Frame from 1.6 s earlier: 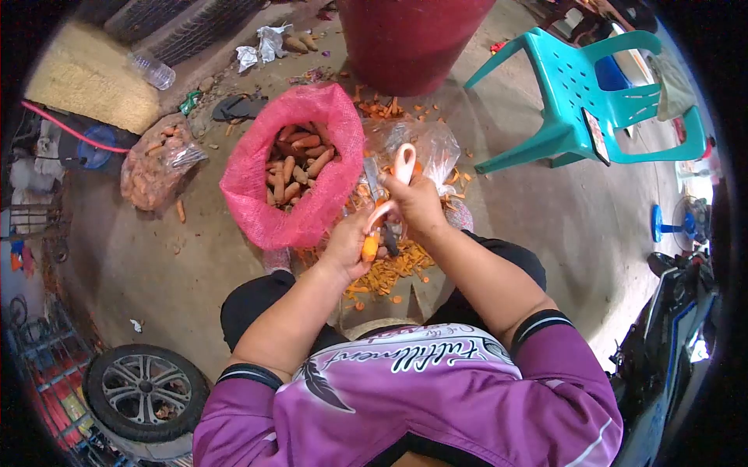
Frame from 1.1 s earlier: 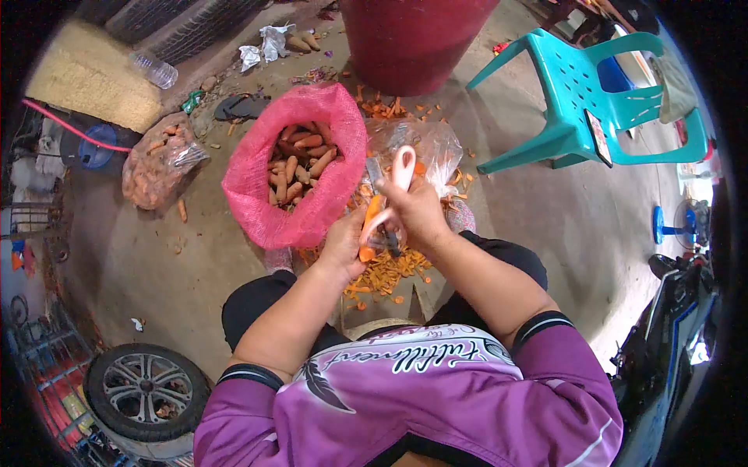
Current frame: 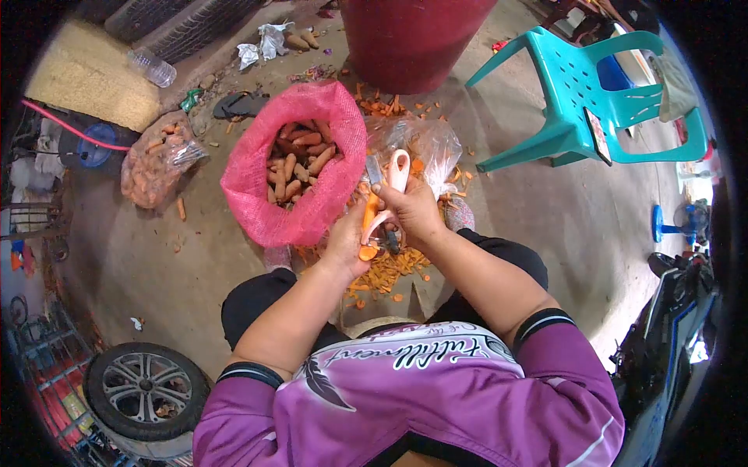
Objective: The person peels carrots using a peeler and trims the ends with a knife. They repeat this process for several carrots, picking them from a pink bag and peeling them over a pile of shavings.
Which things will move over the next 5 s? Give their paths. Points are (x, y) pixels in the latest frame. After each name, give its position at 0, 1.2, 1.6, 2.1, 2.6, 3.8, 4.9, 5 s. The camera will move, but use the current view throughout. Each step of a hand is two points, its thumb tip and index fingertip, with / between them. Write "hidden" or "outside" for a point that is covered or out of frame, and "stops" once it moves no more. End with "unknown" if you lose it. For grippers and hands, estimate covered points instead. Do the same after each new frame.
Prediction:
pale pink peeler: (392, 195) (424, 158) (411, 169) (426, 157) (422, 160) (415, 169) (419, 156) (430, 152)
slender carrot: (369, 224) (384, 228) (379, 226) (380, 223) (374, 216) (383, 218) (379, 209) (378, 209)
left hand: (359, 196)/(382, 202) (394, 217)/(400, 211) (395, 222)/(394, 214) (391, 226)/(384, 219) (384, 216)/(379, 208) (395, 224)/(393, 209) (388, 212)/(386, 197) (388, 212)/(389, 201)
right hand: (377, 185)/(384, 186) (418, 138)/(422, 146) (402, 149)/(410, 152) (415, 140)/(420, 146) (414, 141)/(419, 146) (411, 145)/(411, 153) (404, 153)/(413, 152) (416, 140)/(422, 144)

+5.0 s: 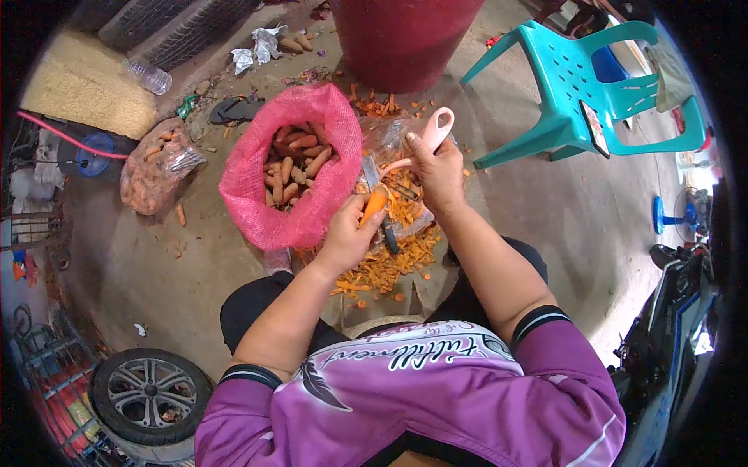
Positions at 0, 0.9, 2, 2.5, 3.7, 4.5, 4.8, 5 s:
pale pink peeler: (422, 151) (414, 159) (406, 165) (440, 156) (420, 159) (403, 202) (384, 231) (385, 210)
slender carrot: (372, 210) (373, 220) (373, 222) (364, 97) hidden hidden hidden hidden
thick carrot: hidden hidden hidden hidden hidden (356, 234) (363, 242) (367, 248)
left hand: (381, 213)/(382, 201) (385, 225)/(375, 214) (388, 230)/(382, 216) (377, 89)/(374, 85) (324, 159)/(319, 156) (339, 209)/(369, 211) (347, 227)/(373, 229) (354, 223)/(378, 227)
right hand: (407, 140)/(413, 143) (398, 149)/(404, 154) (397, 151)/(403, 157) (433, 139)/(436, 148) (409, 150)/(415, 154) (392, 184)/(393, 190) (367, 222)/(371, 218) (375, 199)/(379, 197)

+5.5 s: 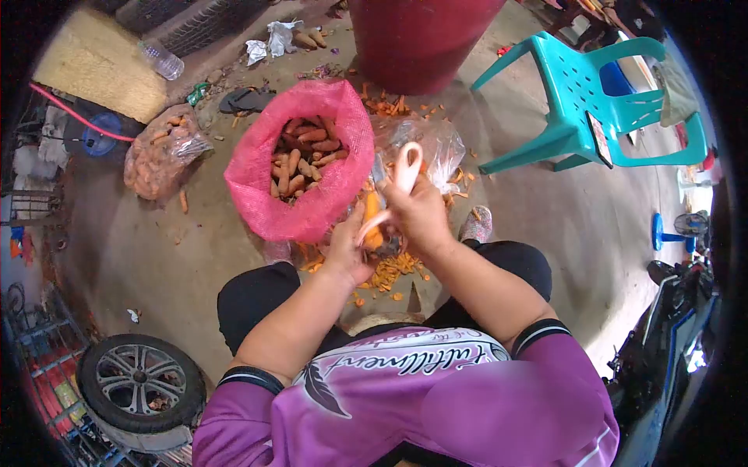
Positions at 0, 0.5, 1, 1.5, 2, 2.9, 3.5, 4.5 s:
pale pink peeler: (396, 194) (431, 166) (444, 161) (402, 204) (445, 165) (407, 198) stops
thick carrot: (373, 222) (382, 228) (393, 233) (385, 225) (406, 235) (388, 234) (388, 234) (383, 230)
left hand: (359, 198)/(384, 203) (372, 205)/(394, 212) (380, 210)/(402, 220) (374, 201)/(396, 212) (396, 214)/(416, 224) (382, 212)/(400, 219) (381, 208)/(400, 220) (372, 207)/(392, 214)
right hand: (386, 178)/(391, 183) (425, 154)/(428, 157) (441, 147)/(441, 153) (392, 193)/(393, 194) (442, 154)/(442, 159) (404, 188)/(408, 190) (406, 187)/(407, 191) (407, 183)/(409, 189)

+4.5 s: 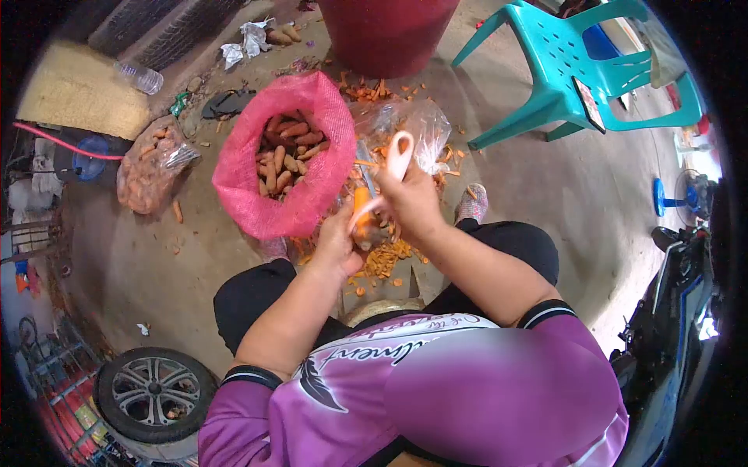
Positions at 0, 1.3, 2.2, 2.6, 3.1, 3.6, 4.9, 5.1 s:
pale pink peeler: (389, 181) (381, 192) (405, 156) (413, 151) (400, 172) (387, 144) stops
thick carrot: (362, 217) (364, 216) (376, 230) (373, 221) (335, 213) (311, 219) (349, 241) (343, 247)
broad knife with black handle: (368, 181) (368, 181) (368, 181) (368, 181) (368, 181) (357, 168) (299, 206) (294, 206)
left hand: (348, 195)/(370, 199) (351, 195)/(375, 202) (388, 218)/(392, 213) (389, 227)/(380, 211) (348, 217)/(342, 206) (314, 214)/(315, 208) (352, 244)/(365, 233) (346, 235)/(363, 231)
right hand: (378, 166)/(382, 173) (371, 175)/(373, 180) (401, 135)/(404, 141) (400, 136)/(404, 141) (395, 161)/(398, 163) (373, 200)/(385, 190) (364, 253)/(384, 213) (360, 244)/(380, 213)

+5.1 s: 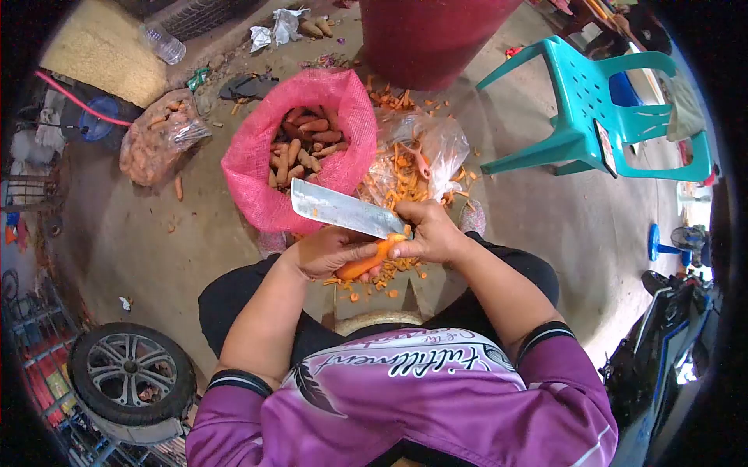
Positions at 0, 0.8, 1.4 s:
thick carrot: (369, 257) (355, 224) (359, 230)
broad knife with black handle: (363, 216) (354, 186) (343, 195)
left hand: (376, 246)/(390, 244) (346, 191)/(366, 191) (344, 191)/(362, 192)
right hand: (388, 257)/(407, 227) (364, 248)/(394, 219) (364, 241)/(385, 216)

